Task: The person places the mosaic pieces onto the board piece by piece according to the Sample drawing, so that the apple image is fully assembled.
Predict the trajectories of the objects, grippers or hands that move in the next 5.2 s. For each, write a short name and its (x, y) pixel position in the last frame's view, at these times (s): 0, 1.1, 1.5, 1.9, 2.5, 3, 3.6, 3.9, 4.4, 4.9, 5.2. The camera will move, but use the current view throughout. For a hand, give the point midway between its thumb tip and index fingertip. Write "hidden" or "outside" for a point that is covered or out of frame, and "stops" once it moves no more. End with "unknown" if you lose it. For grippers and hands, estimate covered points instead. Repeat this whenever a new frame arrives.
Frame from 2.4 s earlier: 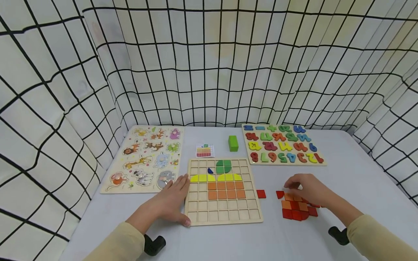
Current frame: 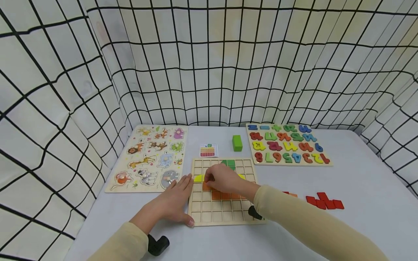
orange square tile: (294, 198) (294, 198) (294, 198) (294, 198) (295, 198) (263, 189) (213, 194) (207, 195) stops
right hand: (198, 184) (235, 181) (275, 185) (287, 195) (285, 198) (255, 190) (204, 191) (198, 193) (198, 194) (210, 184) (210, 189)

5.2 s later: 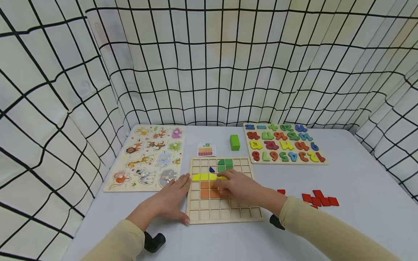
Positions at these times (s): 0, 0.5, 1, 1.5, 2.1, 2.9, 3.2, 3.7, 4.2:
orange square tile: (305, 205) (305, 205) (305, 205) (305, 205) (306, 205) (254, 185) (228, 180) (201, 185) (195, 185)
right hand: (208, 188) (199, 198) (209, 189) (287, 191) (293, 204) (246, 184) (220, 180) (194, 182) (188, 182)

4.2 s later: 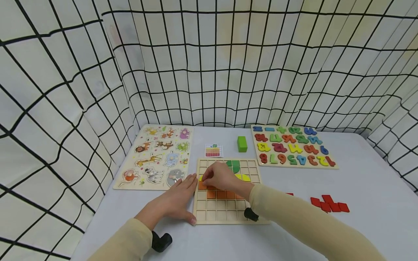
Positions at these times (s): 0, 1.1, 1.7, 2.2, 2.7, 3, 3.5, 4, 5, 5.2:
orange square tile: (295, 208) (295, 208) (295, 208) (295, 207) (290, 202) (258, 194) (208, 191) (202, 195) stops
right hand: (195, 182) (227, 179) (280, 203) (284, 207) (279, 202) (249, 194) (200, 188) (194, 191) (211, 184) (241, 181)

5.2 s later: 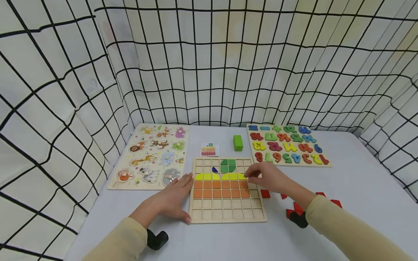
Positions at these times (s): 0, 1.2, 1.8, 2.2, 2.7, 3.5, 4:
red square tile: (265, 194) (259, 187) (216, 199) (199, 201) stops
right hand: (237, 179) (252, 187) (209, 197) (192, 198) (191, 201) (196, 194) (256, 182)

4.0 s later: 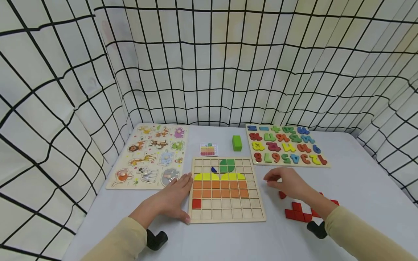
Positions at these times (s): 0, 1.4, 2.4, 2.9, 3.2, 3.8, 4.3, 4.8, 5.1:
red square tile: (297, 207) (296, 203) (208, 202) stops
right hand: (255, 182) (285, 203) (201, 198) (198, 201) (198, 202) (245, 185) (298, 192) (298, 199) (292, 195)

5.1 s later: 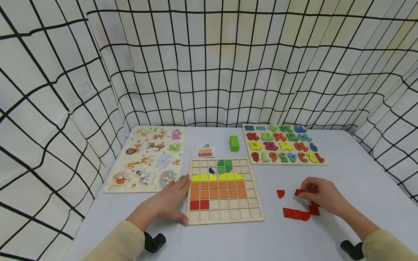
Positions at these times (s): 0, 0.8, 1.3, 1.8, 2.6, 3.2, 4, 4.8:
red square tile: (300, 193) (225, 200) (215, 203) stops
red square tile: (332, 202) (332, 202) (332, 202) (332, 202) (332, 202) (333, 200) (280, 185) (225, 203)
right hand: (289, 193) (218, 196) (207, 201) (206, 202) (300, 183) (322, 199) (272, 183) (216, 198)

